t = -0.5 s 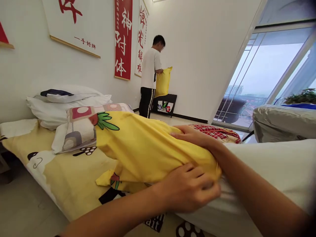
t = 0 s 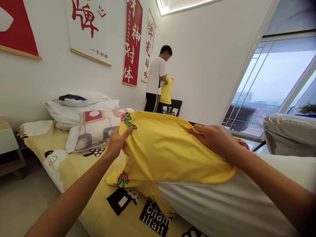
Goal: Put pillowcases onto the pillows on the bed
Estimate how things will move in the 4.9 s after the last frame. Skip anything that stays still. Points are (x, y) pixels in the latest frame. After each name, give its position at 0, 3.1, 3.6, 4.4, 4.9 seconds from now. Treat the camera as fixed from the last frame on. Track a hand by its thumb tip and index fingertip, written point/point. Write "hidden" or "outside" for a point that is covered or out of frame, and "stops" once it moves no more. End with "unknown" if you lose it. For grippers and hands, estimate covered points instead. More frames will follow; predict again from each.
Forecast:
white pillow: (227, 197) (233, 195) (234, 195) (234, 194) (201, 177)
yellow cartoon-print pillowcase: (165, 151) (175, 161) (172, 169) (154, 141) (126, 162)
left hand: (130, 126)/(130, 126) (132, 162)/(128, 169) (124, 173)/(128, 155) (140, 125)/(135, 121) (166, 203)/(175, 184)
right hand: (192, 129)/(203, 138) (206, 136)/(204, 140) unknown

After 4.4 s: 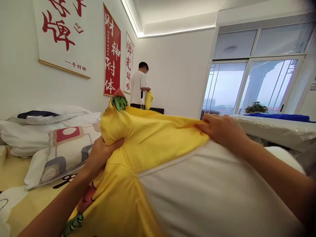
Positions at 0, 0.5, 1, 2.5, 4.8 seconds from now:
white pillow: (217, 194) (189, 183) hidden hidden (173, 194)
yellow cartoon-print pillowcase: (141, 155) (112, 184) (111, 191) (108, 203) (167, 144)
left hand: (124, 140)/(119, 135) (159, 223)/(167, 198) (167, 232)/(157, 227) (142, 161)/(142, 161) (129, 151)/(126, 154)
right hand: (197, 127)/(204, 128) (190, 235)/(184, 205) unknown

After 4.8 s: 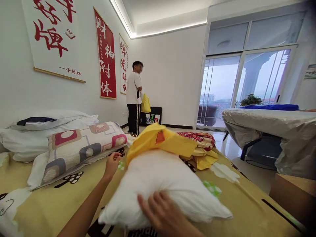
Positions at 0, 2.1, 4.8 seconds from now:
white pillow: (160, 184) (163, 227) (163, 179)
yellow cartoon-print pillowcase: (158, 140) (156, 170) (156, 150)
left hand: (122, 149)/(120, 152) (110, 169)/(115, 171) (164, 191)/(163, 191)
right hand: (148, 210)/(140, 199) (211, 179)/(214, 185) (183, 188)/(183, 193)

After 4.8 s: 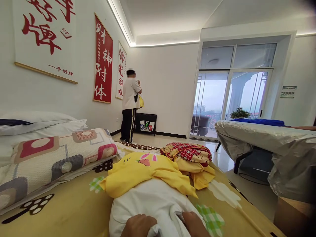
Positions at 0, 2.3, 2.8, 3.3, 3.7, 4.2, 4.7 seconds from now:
white pillow: (156, 205) (151, 209) (165, 210) (162, 227) (160, 220) (157, 223) (158, 221)
left hand: (157, 233)/(156, 230) (163, 202)/(159, 215) (178, 184)/(173, 193) (175, 195)/(168, 202) (144, 190)/(146, 198) (118, 169)/(128, 164) (131, 188)/(133, 185)
right hand: (179, 217)/(179, 224) (160, 219)/(159, 226) unknown

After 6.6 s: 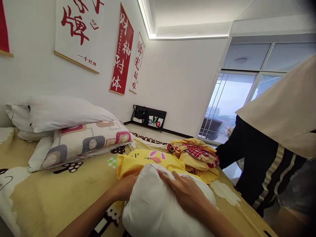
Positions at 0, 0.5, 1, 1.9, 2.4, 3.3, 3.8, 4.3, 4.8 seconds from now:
white pillow: (163, 201) (168, 211) (169, 211) (166, 195) (167, 196) (187, 197) (178, 207) (182, 211) (181, 214)
yellow cartoon-print pillowcase: hidden (159, 167) (157, 166) (157, 155) (158, 157) (171, 152) (162, 161) (160, 162) (169, 167)
right hand: (178, 186)/(158, 171) (186, 208)/(161, 191) (184, 225)/(165, 203) (167, 178)/(153, 175) (173, 176)/(161, 171) (199, 188)/(191, 177) (186, 181)/(180, 171) (176, 212)/(170, 186) (179, 197)/(172, 178)

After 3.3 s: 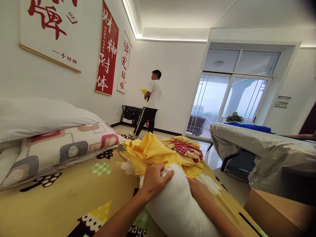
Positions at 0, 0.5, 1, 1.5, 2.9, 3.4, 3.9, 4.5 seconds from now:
white pillow: (173, 194) (164, 206) (168, 210) (167, 213) (180, 206) (180, 199) (179, 203) (177, 209)
yellow cartoon-print pillowcase: (153, 153) (143, 163) (143, 165) (144, 167) (161, 148) (161, 145) (161, 150) (156, 153)
left hand: (170, 171)/(164, 175) (143, 185)/(147, 189) (142, 187)/(142, 193) (131, 200)/(136, 191) (172, 166)/(174, 166) (159, 162)/(163, 155) (157, 165)/(161, 171) (164, 174)/(160, 177)
right hand: (184, 184)/(177, 174) (171, 179)/(166, 169) (162, 212)/(156, 186) (164, 197)/(158, 178) (192, 187)/(188, 179) (198, 192)/(193, 186) unknown

